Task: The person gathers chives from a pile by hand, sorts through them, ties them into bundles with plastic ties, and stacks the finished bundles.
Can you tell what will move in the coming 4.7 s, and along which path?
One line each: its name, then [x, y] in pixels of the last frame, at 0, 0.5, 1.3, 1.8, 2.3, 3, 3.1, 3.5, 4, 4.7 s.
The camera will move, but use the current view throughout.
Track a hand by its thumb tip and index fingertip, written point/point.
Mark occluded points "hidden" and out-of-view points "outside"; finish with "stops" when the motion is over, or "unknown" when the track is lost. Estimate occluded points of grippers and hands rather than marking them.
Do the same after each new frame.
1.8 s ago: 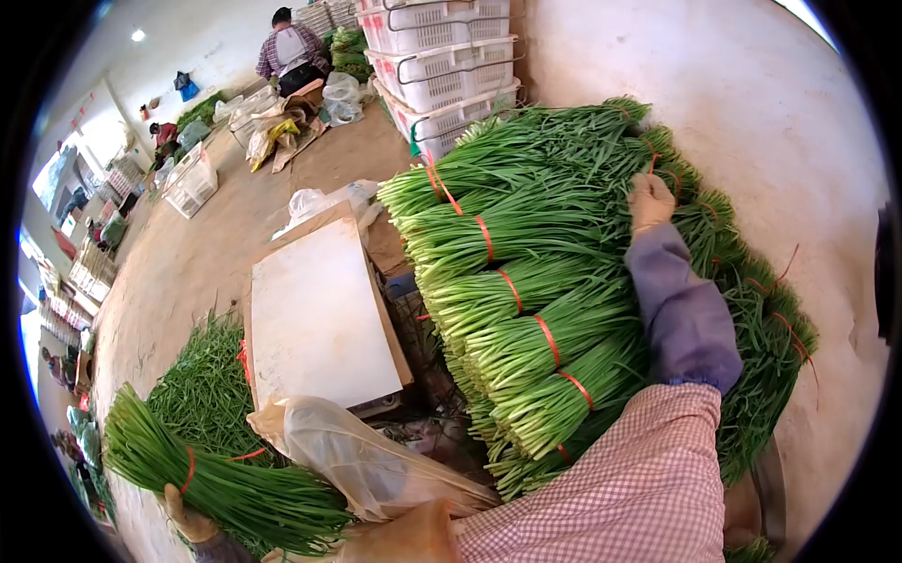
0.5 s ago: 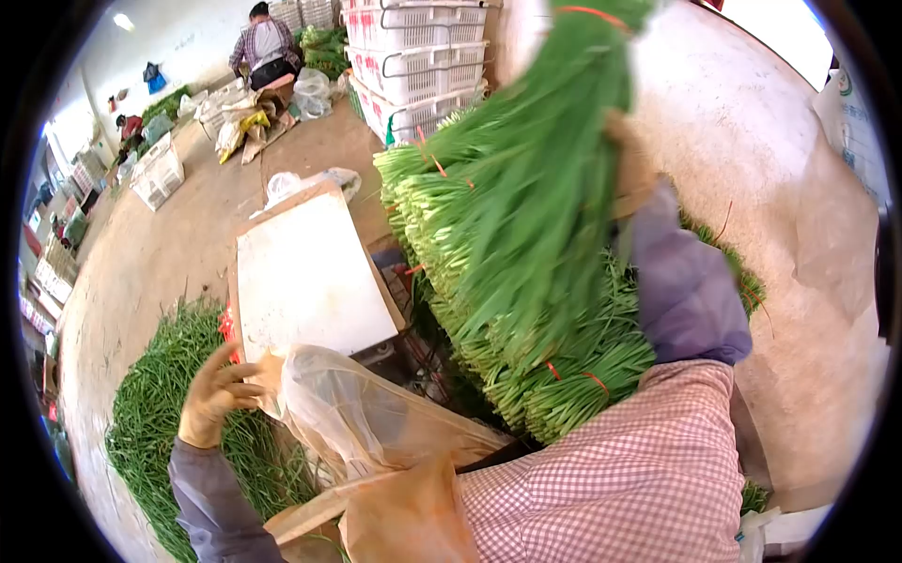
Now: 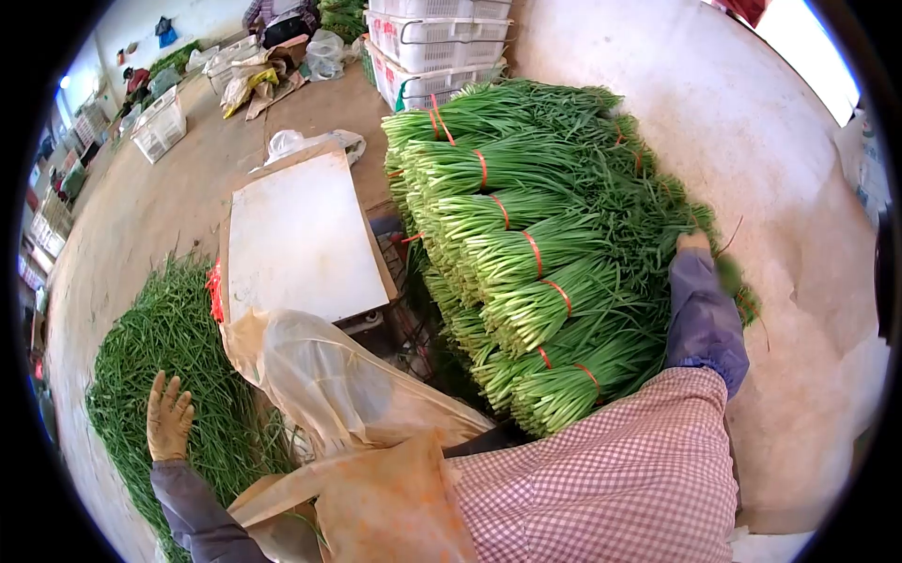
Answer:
red plastic tie: hidden hidden [216, 280] [261, 238] stops
left hand: [154, 392]/[160, 370] [162, 510]/[159, 495] outside [287, 560]/[286, 552] outside outside outside outside outside outside
right hand: [685, 229]/[694, 229] [256, 232]/[263, 235] [209, 295]/[210, 291] [208, 222]/[218, 223] [181, 447]/[170, 447] outside outside outside outside outside

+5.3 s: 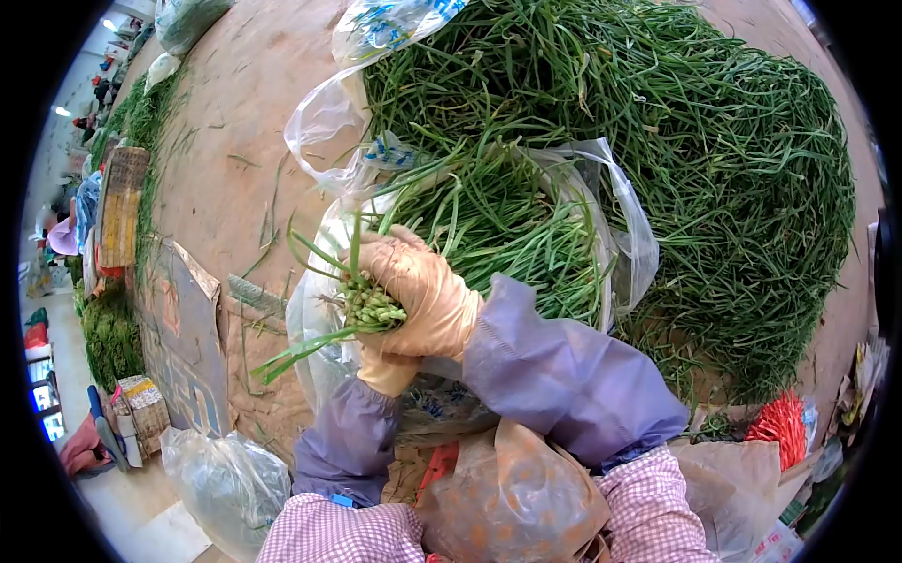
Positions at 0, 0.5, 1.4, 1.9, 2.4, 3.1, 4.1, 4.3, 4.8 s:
loose bunch of chives: [388, 289] [422, 267] [782, 341] [764, 545] [682, 549] outside [699, 554] [695, 547] [692, 551]
left hand: [380, 306]/[394, 275] [512, 385]/[511, 364] [500, 302]/[491, 251] unknown
right hand: [364, 332]/[345, 267] [418, 239]/[433, 194] unknown

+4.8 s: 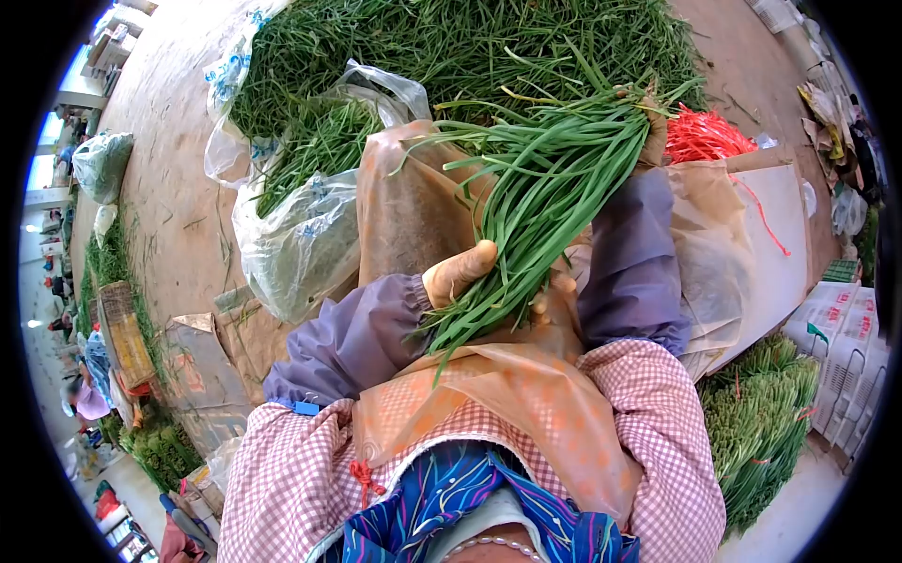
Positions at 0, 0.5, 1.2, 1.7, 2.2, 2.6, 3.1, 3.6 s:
loose bunch of chives: [550, 197] [548, 199] [552, 198] [557, 191] [563, 175] [540, 154] [567, 38] [550, 24]
left hand: [482, 247]/[551, 258] [523, 313]/[557, 267] [496, 247]/[556, 260] [528, 306]/[544, 291] [523, 276]/[532, 280] [519, 234]/[520, 226] outside outside
right hand: [648, 100]/[628, 89] [648, 104]/[629, 93] [669, 118]/[648, 92] [669, 118]/[653, 92] [670, 128]/[656, 93] [637, 120]/[616, 91] [536, 146]/[513, 153] [483, 107]/[436, 112]

